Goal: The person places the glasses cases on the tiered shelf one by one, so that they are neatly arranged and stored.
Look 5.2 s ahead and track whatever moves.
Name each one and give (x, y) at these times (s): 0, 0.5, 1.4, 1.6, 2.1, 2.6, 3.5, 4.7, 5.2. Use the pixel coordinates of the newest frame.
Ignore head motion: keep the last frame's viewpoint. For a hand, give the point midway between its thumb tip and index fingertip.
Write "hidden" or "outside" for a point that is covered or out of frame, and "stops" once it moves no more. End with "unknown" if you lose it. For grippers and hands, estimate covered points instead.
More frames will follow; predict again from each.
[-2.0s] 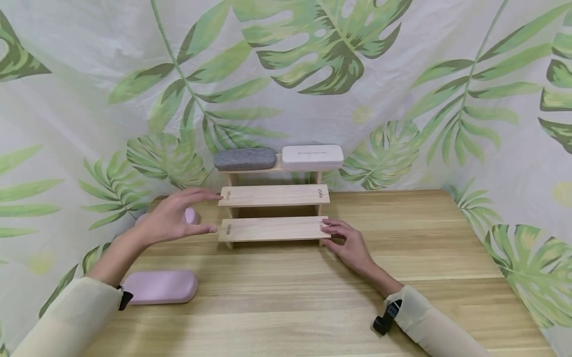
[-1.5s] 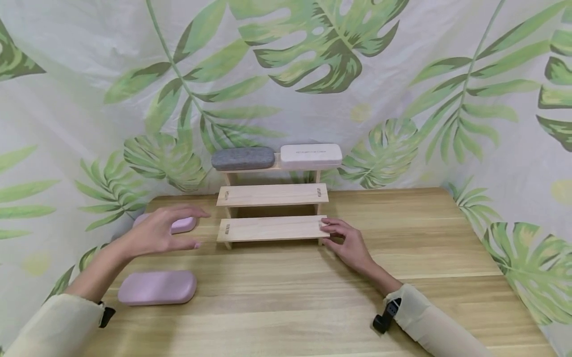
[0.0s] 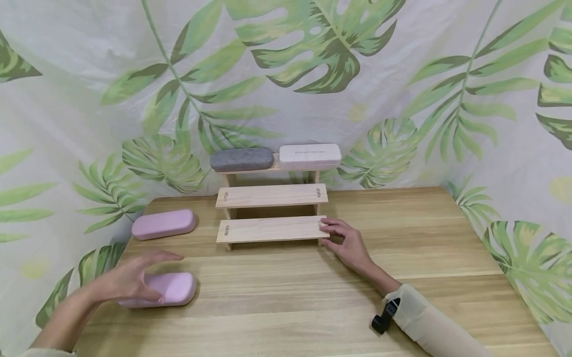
pink glasses case: (157, 290) (159, 290) (158, 290) (159, 290) (159, 290) (163, 286) (177, 275) (192, 257) (199, 254)
left hand: (166, 278) (167, 286) (159, 289) (160, 289) (161, 289) (163, 285) (175, 273) (190, 256) (196, 252)

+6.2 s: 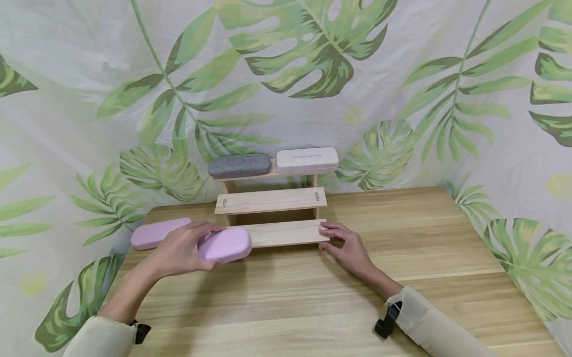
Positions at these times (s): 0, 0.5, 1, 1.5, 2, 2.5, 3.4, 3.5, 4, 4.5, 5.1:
pink glasses case: (217, 246) (228, 239) (238, 230) (248, 224) (255, 220) (264, 214) (280, 207) (283, 206) (293, 199) (299, 198) (305, 196)
left hand: (213, 245) (224, 238) (235, 228) (244, 223) (251, 217) (259, 213) (275, 207) (277, 205) (286, 199) (293, 198) (299, 196)

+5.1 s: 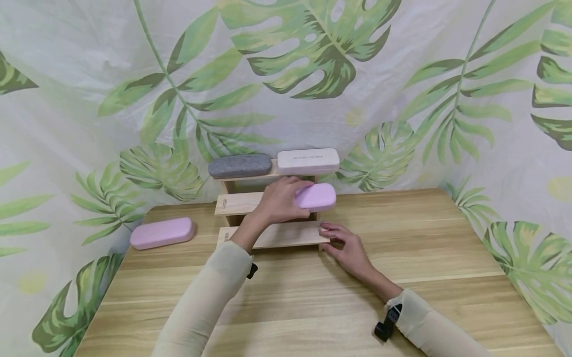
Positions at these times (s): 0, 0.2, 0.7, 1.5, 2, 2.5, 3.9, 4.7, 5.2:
left hand: (300, 197) (301, 197) (304, 196) (307, 195) (307, 196) (305, 196) (290, 201) (268, 209) (249, 212)

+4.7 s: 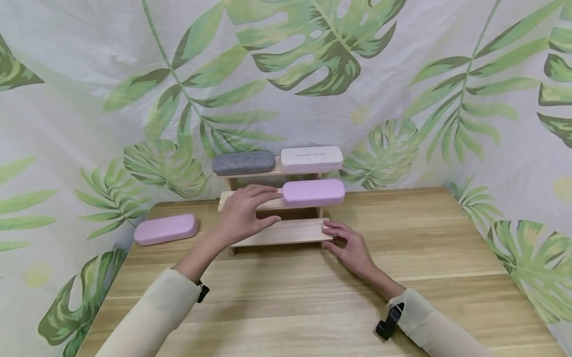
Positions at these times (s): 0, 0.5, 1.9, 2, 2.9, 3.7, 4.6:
left hand: (272, 206) (253, 209) (214, 206) (212, 206) (193, 212) (179, 215) (175, 223)

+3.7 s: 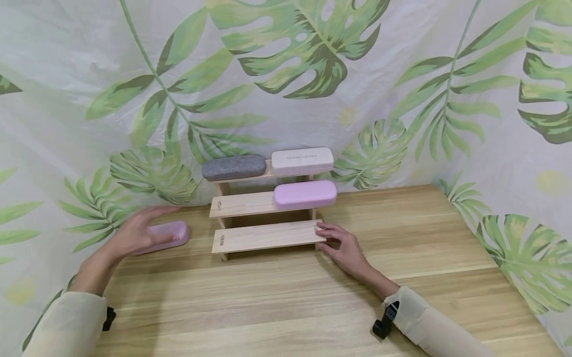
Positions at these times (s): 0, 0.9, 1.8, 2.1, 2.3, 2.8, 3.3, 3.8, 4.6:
left hand: (170, 223) (166, 230) (161, 234) (161, 234) stops

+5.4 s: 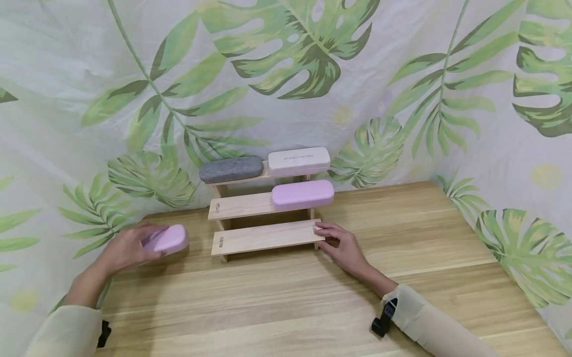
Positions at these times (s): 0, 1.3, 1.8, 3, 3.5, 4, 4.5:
pink glasses case: (158, 243) (170, 230) (177, 227) (202, 213) (212, 211) (221, 208) (227, 207)
left hand: (157, 240) (171, 229) (176, 226) (201, 213) (212, 209) (221, 208) (226, 206)

